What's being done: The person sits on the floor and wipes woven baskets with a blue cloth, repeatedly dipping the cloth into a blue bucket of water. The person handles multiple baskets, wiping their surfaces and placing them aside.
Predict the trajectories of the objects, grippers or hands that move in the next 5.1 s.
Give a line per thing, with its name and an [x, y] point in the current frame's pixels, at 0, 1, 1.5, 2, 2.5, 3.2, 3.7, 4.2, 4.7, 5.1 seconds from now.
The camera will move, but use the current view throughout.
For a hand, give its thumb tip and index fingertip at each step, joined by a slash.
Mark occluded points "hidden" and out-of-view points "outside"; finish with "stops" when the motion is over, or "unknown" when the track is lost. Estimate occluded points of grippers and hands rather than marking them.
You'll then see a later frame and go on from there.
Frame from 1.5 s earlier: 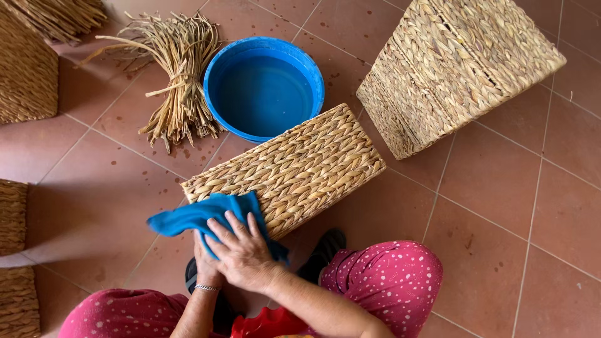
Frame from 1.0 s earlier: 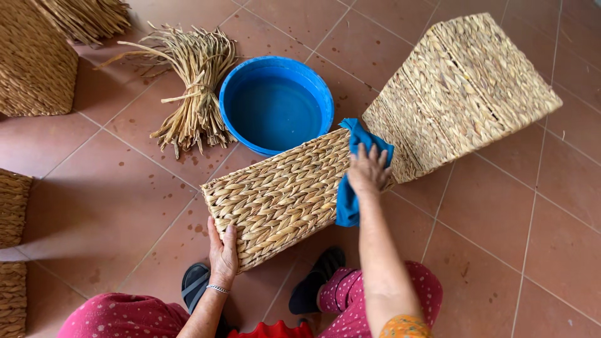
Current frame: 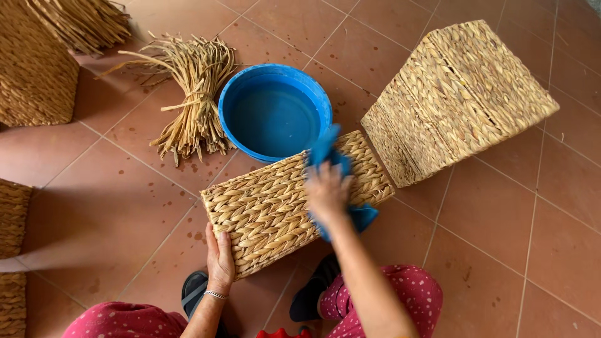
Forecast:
blue cloth: [336, 174] [285, 214] [374, 178] [253, 228] [370, 183] [317, 199] [394, 172] [359, 168] [256, 212] [371, 180]
right hand: [308, 183]/[311, 165] [267, 253]/[272, 232] [369, 175]/[376, 163] [243, 268]/[241, 247] [368, 168]/[377, 157] [319, 204]/[324, 189] [418, 159]/[417, 149] [336, 190]/[350, 173] [269, 235]/[264, 218] [372, 168]/[378, 165]

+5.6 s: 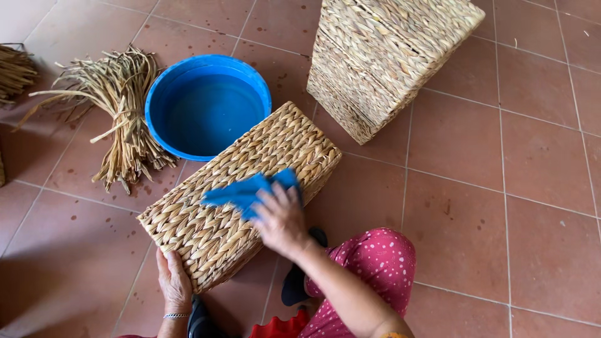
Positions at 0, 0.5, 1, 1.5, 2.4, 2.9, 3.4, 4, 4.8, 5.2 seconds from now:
blue cloth: [254, 192] [262, 195] [281, 181] [215, 228] [203, 202] [284, 143] [189, 248] [332, 157] [310, 165] [289, 204]
rectangular woven basket: [239, 195] [241, 197] [246, 191] [245, 188] [248, 192] [244, 206] [249, 196] [243, 198] [211, 211] [256, 197]
left hand: [171, 252]/[164, 240] [170, 251]/[163, 239] [175, 251]/[166, 237] [174, 250]/[169, 237] [193, 250]/[166, 242] [192, 253]/[165, 245] [189, 257]/[168, 247] [188, 250]/[170, 237] [131, 287]/[130, 280] [170, 248]/[172, 239]
right hand: [251, 219]/[255, 204] [244, 232]/[250, 214] [282, 196]/[284, 184] [210, 268]/[209, 250] [192, 236]/[192, 222] [283, 150]/[277, 136] [201, 270]/[189, 262] [330, 143]/[336, 134] [309, 155]/[303, 158] [288, 235]/[281, 207]

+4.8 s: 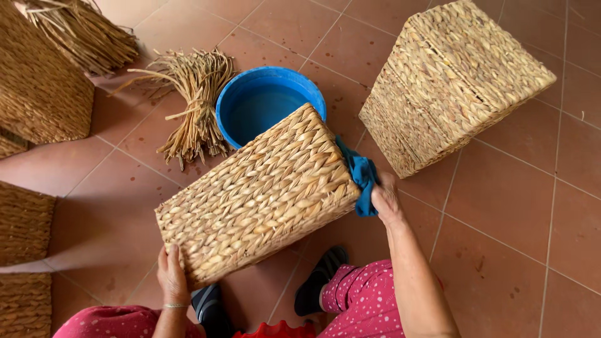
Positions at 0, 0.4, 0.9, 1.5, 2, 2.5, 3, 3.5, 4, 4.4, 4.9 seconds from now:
blue cloth: [361, 177] [346, 202] [296, 189] [163, 224] [278, 168] [174, 206] [247, 177] [170, 194] [296, 159] [163, 234] [276, 198]
rectangular woven basket: [258, 197] [304, 194] [241, 210] [241, 214] [232, 217] [250, 210] [233, 211] [244, 203] [234, 216] [249, 203] [237, 205]
left hand: [173, 247]/[171, 242] [213, 222]/[214, 215] [185, 203]/[150, 172] [130, 226]/[133, 199] [155, 208]/[143, 191] [163, 209]/[168, 191] [199, 247]/[156, 210] [204, 260]/[170, 220] [193, 261]/[153, 225] [166, 246]/[181, 226] [195, 255]/[162, 219]
right hand: [363, 167]/[354, 169] [337, 230]/[338, 203] [299, 207]/[302, 191] [139, 284]/[136, 238] [270, 181]/[271, 157] [173, 244]/[159, 214] [248, 202]/[242, 177] [160, 230]/[150, 206] [285, 170]/[280, 143] [174, 279]/[157, 247] [284, 223]/[271, 192]

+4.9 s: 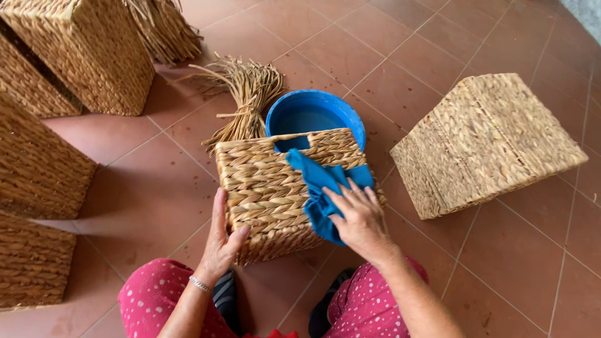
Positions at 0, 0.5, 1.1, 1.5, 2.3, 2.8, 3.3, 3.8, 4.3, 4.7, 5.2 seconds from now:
blue cloth: [329, 192] [254, 197] [338, 180] [247, 191] [237, 193] [325, 190] [246, 190] [291, 182] [317, 191] [274, 195] [323, 192]
rectangular woven basket: [291, 192] [292, 189] [281, 188] [291, 185] [285, 185] [288, 188] [288, 185] [279, 185] [273, 190] [280, 186] [273, 195]
left hand: [247, 228]/[223, 190] [245, 225]/[219, 188] [259, 228]/[228, 190] [236, 212]/[208, 182] [244, 233]/[207, 186] [264, 230]/[233, 189] [238, 225]/[209, 186] [253, 235]/[212, 193] [249, 239]/[212, 198] [249, 239]/[213, 200] [248, 245]/[213, 202]
right hand: [330, 217]/[326, 187] [235, 247]/[236, 214] [328, 202]/[330, 184] [240, 239]/[232, 212] [219, 245]/[212, 210] [319, 210]/[318, 185] [249, 231]/[236, 201] [279, 224]/[272, 197] [321, 219]/[312, 192] [261, 233]/[256, 212] [323, 220]/[314, 196]

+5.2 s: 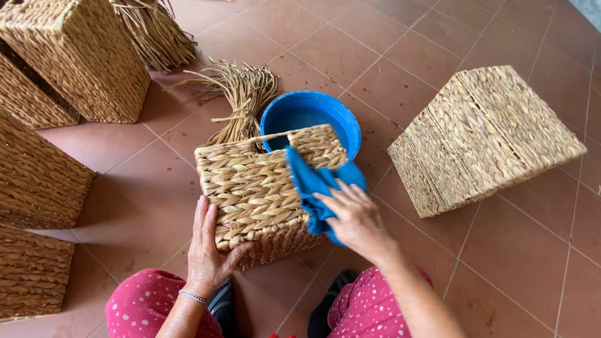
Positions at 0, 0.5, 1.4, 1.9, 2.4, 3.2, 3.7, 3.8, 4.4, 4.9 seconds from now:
blue cloth: [322, 191] [348, 204] [334, 207] [364, 222] [433, 220] [372, 191] [323, 187] [298, 188] [398, 199] [392, 206]
rectangular woven basket: [272, 195] [262, 197] [297, 189] [281, 191] [355, 208] [360, 209] [364, 211] [366, 211] [361, 212] [361, 206]
left hand: [249, 246]/[212, 205] [214, 222]/[189, 201] [236, 188]/[232, 165] [209, 204]/[208, 169] [292, 216]/[281, 197] [290, 217]/[278, 198] [289, 222]/[277, 204] [290, 221]/[279, 202] [281, 212]/[277, 198] [286, 210]/[282, 197]
right hand: [323, 219]/[313, 195] [357, 190]/[343, 189] [327, 225]/[331, 207] [369, 207]/[368, 204] [431, 213]/[440, 202] [364, 201]/[367, 187] [293, 208]/[304, 185] [277, 216]/[283, 191] [371, 205]/[377, 191] [381, 225]/[385, 210]

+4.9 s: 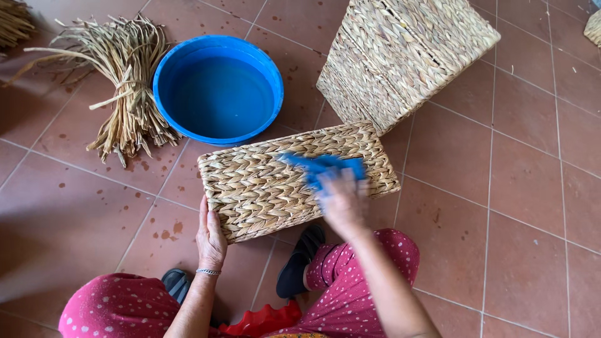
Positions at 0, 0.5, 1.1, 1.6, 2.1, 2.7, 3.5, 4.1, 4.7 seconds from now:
blue cloth: [327, 172] [239, 206] [379, 174] [244, 202] [361, 159] [297, 157] [234, 188] [250, 190] [374, 173]
right hand: [321, 194]/[320, 179] [227, 242]/[226, 220] [372, 167]/[382, 155] [246, 234]/[240, 209] [331, 159]/[341, 147] [282, 164]/[282, 148] [230, 219]/[227, 197] [237, 227]/[239, 210] [355, 182]/[365, 164]

